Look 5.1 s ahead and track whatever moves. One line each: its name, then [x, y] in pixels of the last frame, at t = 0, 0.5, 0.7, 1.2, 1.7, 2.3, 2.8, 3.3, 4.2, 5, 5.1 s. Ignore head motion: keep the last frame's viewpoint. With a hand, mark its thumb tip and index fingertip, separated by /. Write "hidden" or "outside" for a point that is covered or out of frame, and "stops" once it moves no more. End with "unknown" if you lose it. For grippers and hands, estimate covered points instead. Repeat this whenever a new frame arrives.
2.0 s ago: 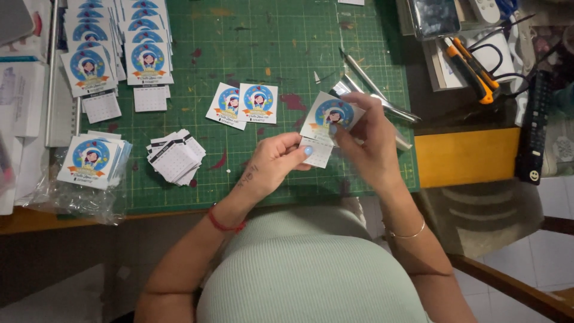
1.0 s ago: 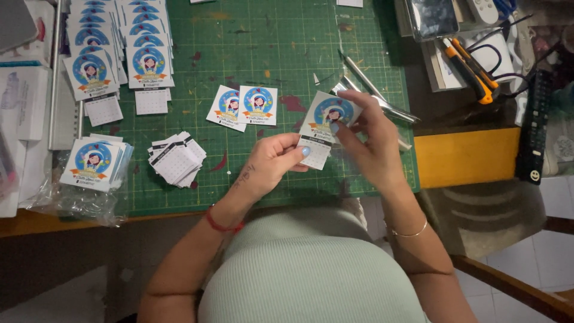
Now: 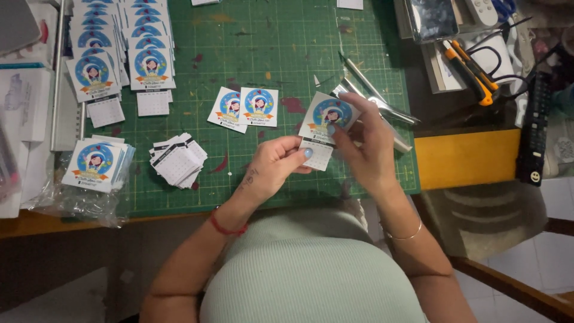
illustrated card with blue logo: [329, 118] [328, 119] [327, 120] [325, 124] [321, 116] [324, 115] [350, 102] [330, 127] stops
small white calendar pad: [315, 154] [317, 154] [317, 155] [316, 159] [313, 156] [315, 153] [298, 142] [294, 155] [295, 160] [291, 164] [292, 164]
left hand: [310, 152]/[316, 143] [313, 153]/[318, 141] [313, 153]/[319, 141] [313, 148]/[321, 141] [305, 140]/[307, 156] [307, 140]/[303, 161] [291, 138]/[295, 133] [282, 160]/[290, 152] [282, 164]/[289, 154] [276, 165]/[277, 166] [278, 164]/[278, 168]
right hand: [335, 131]/[345, 94] [336, 130]/[351, 95] [337, 130]/[352, 95] [336, 133]/[355, 100] [326, 136]/[329, 138] [330, 134]/[333, 147] [346, 123]/[348, 135] [316, 164]/[312, 150] [312, 164]/[307, 162] [337, 144]/[345, 121] [336, 147]/[345, 125]

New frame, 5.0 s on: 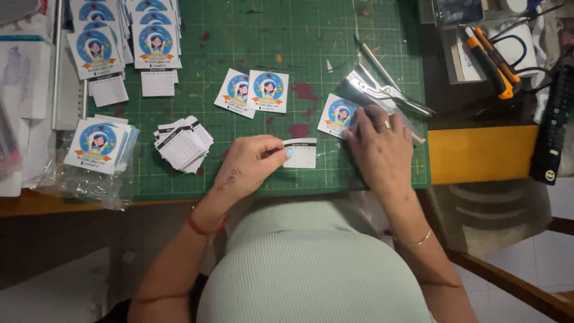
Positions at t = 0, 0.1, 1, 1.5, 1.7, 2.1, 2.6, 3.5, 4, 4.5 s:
illustrated card with blue logo: [340, 116] [340, 115] [352, 127] [316, 128] [315, 128] [319, 129] [319, 130] [322, 123] stops
small white calendar pad: [300, 153] [301, 154] [302, 152] [307, 159] [307, 161] [311, 161] [313, 161] [315, 162] [315, 159] [317, 157]
left hand: [285, 153]/[285, 155] [287, 153]/[286, 157] [289, 148]/[287, 156] [294, 152]/[286, 160] [294, 156]/[282, 165] [301, 155]/[292, 169] [301, 157]/[302, 164] [308, 146]/[298, 167] [308, 143]/[294, 167] [303, 140]/[293, 153]
right hand: [349, 134]/[358, 111] [347, 137]/[358, 115] [352, 129]/[362, 118] [316, 135]/[321, 124] [319, 136]/[330, 124] [325, 137]/[340, 118] [326, 136]/[338, 121] [340, 129]/[339, 109] [330, 142]/[329, 148] [330, 139]/[331, 149]

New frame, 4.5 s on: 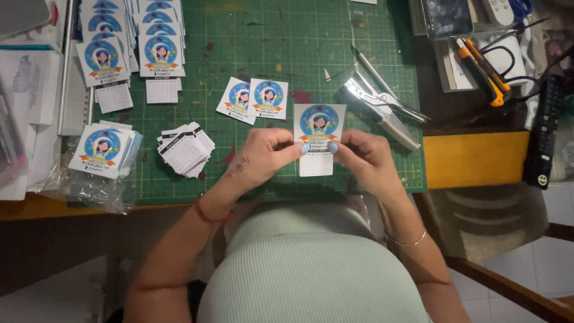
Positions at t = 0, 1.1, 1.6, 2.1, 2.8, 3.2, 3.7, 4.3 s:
illustrated card with blue logo: [319, 127] [285, 49] [295, 43] [309, 53] [332, 54] [343, 48] [363, 23] outside
small white calendar pad: [316, 161] [302, 94] [314, 91] [322, 99] [336, 103] [344, 96] [362, 74] outside
metal plier stapler: [381, 109] [373, 139] [337, 141] [333, 123] [344, 122] [349, 116] [364, 98] [412, 89]
left hand: [302, 146]/[292, 158] [278, 83]/[276, 103] [291, 81]/[290, 98] [300, 89]/[294, 110] [314, 91]/[307, 108] [374, 139]/[350, 131] [360, 98]/[347, 60] outside
right hand: [328, 144]/[328, 154] [374, 152]/[365, 132] [329, 170]/[330, 142] [322, 154]/[328, 126] [327, 147]/[330, 141] [338, 144]/[339, 132] [344, 128]/[344, 115] [383, 124]/[387, 104]

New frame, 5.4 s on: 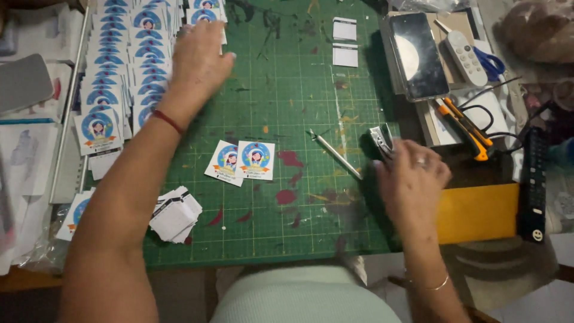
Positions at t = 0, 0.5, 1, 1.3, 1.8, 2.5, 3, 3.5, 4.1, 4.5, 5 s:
metal plier stapler: [386, 153] [401, 175] stops
silver craft knife: [335, 154] [362, 104] [366, 85] [368, 76] [371, 82] [376, 81] [353, 140] [365, 151] stops
small white calendar pad: [345, 56] [345, 56] [350, 58] [351, 55] [350, 57] [351, 55] [347, 111] [331, 220] [307, 227] [311, 222] [312, 214]
left hand: [229, 53]/[221, 30] [324, 60]/[331, 53] [341, 58]/[353, 55] [341, 63]/[350, 53] [340, 57]/[340, 62] [340, 59]/[342, 65] [328, 114]/[346, 110] [317, 242]/[329, 227] [298, 233]/[303, 214] [300, 228]/[300, 224] [281, 308]/[300, 297]
right hand: [375, 169]/[393, 141] [382, 124]/[383, 119] [383, 107]/[376, 92] [381, 95]/[375, 81] [389, 105]/[379, 86] [387, 100]/[385, 83] [367, 170]/[362, 150] [345, 206]/[327, 202] [320, 227]/[319, 222] [323, 228]/[318, 221] [319, 209]/[320, 207]

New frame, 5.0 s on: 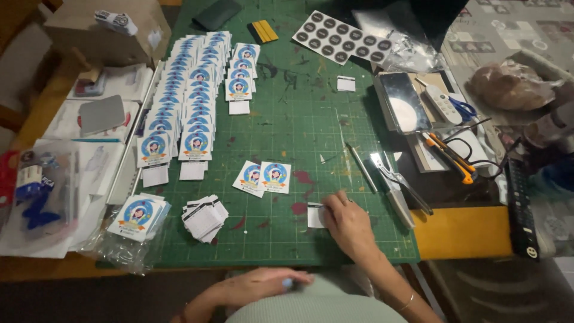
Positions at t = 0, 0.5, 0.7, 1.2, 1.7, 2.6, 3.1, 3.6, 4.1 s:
left hand: [292, 282]/[308, 281] [261, 287]/[268, 283] [263, 292]/[270, 285] [277, 311]/[284, 300] [281, 289]/[290, 274] [301, 216]/[305, 211] [301, 218]/[305, 214] stops

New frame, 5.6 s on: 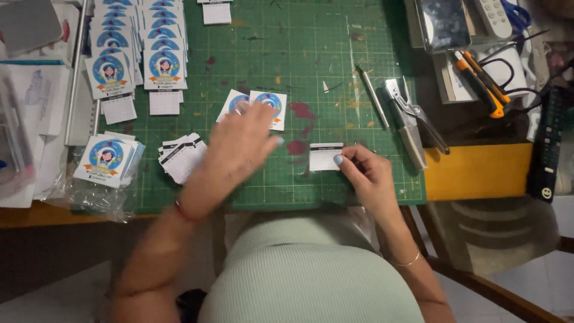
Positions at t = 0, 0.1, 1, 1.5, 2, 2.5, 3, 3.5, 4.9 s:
small white calendar pad: [326, 157] [326, 157] [318, 160] [316, 163] stops
illustrated card with blue logo: [267, 110] [267, 110] [316, 127] [311, 126] stops
left hand: [278, 141]/[275, 117] [263, 129]/[260, 92] [301, 144]/[293, 101] [303, 145]/[312, 129] stops
right hand: [337, 160]/[335, 161] [338, 160]/[336, 161] [330, 159]/[329, 161] [328, 161]/[324, 162] stops

